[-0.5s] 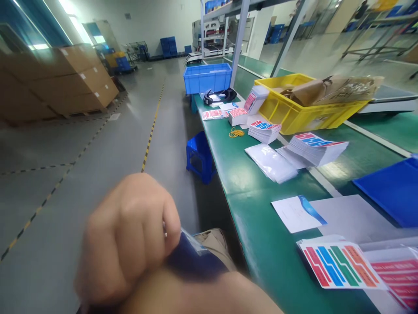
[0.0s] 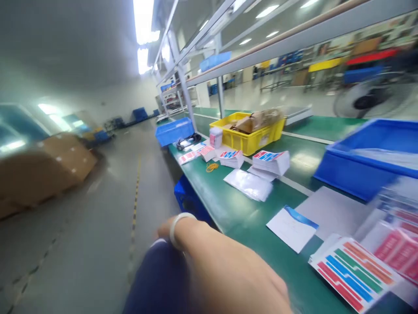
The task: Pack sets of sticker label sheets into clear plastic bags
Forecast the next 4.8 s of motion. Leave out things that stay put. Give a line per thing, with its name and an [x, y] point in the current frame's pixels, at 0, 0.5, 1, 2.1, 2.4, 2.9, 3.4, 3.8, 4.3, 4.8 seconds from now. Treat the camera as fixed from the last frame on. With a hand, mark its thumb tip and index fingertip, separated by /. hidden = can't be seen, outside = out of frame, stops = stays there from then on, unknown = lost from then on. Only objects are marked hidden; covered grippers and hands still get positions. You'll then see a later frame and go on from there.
white and blue instruction booklet: [292, 228] [292, 228] [298, 231] [364, 280] [363, 289] [357, 271] [372, 286] [351, 280] [262, 190] [285, 199]
white and blue instruction booklet: hidden hidden hidden hidden hidden [413, 301] [391, 307] [364, 301] [309, 232] [319, 233]

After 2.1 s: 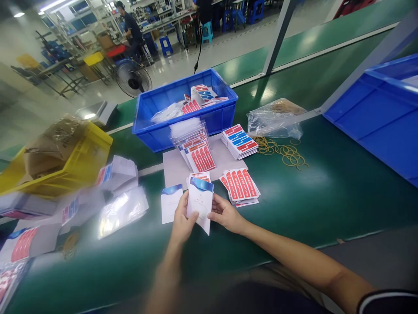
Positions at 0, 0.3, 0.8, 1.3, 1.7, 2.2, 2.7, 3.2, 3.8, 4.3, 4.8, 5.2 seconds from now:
white and blue instruction booklet: [200, 202] [204, 207] [194, 206] [201, 203] [198, 209] [120, 220] [137, 208] [183, 203] [197, 215] [202, 217] [210, 214] [226, 235]
white and blue instruction booklet: hidden hidden [206, 208] [208, 221] [207, 226] [170, 215] [172, 210] stops
multicolored sticker sheet: [200, 177] [200, 177] [200, 177] [200, 177] [200, 177] [200, 177] [202, 191] [196, 171] [190, 202] [195, 204] [199, 191] hidden
red sticker sheet: [240, 184] [240, 184] [240, 184] [240, 184] [240, 184] [240, 184] [240, 184] [240, 184] [240, 184] [240, 185] [204, 212] [226, 230]
left hand: [198, 210]/[191, 191] [212, 229]/[196, 192] [192, 219]/[196, 190] [204, 223]/[193, 191] [185, 204]/[182, 205] [110, 217]/[105, 211] [130, 208]/[132, 199] [165, 197]/[176, 189] [180, 199]/[182, 192] [185, 200]/[187, 194] [196, 206]/[201, 199] [217, 241]/[223, 230]
right hand: [208, 215]/[206, 206] [208, 222]/[207, 211] [211, 213]/[206, 205] [211, 216]/[205, 195] [213, 203]/[200, 201] [173, 195]/[172, 177] [203, 216]/[195, 203] [210, 200]/[196, 189] [241, 204]/[232, 182] [244, 200]/[234, 186] [215, 234]/[204, 222] [233, 227]/[229, 202]

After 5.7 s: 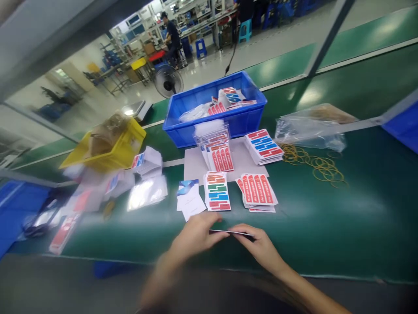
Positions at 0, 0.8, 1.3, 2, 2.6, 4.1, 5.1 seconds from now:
white and blue instruction booklet: [231, 233] [242, 231] [234, 234] [237, 231] [237, 231] [281, 260] [265, 246]
red sticker sheet: [231, 231] [239, 234] [235, 238] [239, 243] [239, 243] [272, 265] [254, 250]
clear plastic bag: hidden [146, 194] [175, 191] [228, 217] [211, 225] [211, 241] [206, 227]
left hand: [221, 231]/[219, 221] [157, 192]/[160, 195] [178, 202]/[177, 206] [234, 236]/[233, 240] [224, 242]/[225, 250] [241, 246]/[245, 252] [240, 239]/[242, 247]
right hand: [235, 232]/[229, 231] [247, 228]/[244, 212] [241, 232]/[234, 224] [239, 232]/[236, 239] [239, 239]/[240, 247] [287, 265]/[272, 253] [273, 254]/[262, 245]

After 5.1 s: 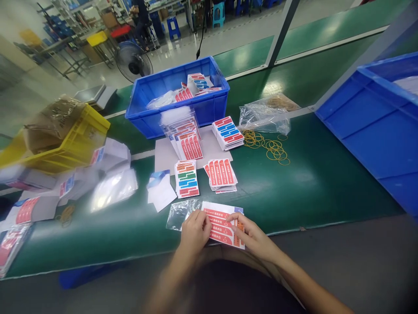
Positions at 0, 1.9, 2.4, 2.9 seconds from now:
red sticker sheet: [222, 227] [196, 219] [197, 221] [208, 229]
clear plastic bag: [182, 215] [200, 217] [199, 219] [208, 225]

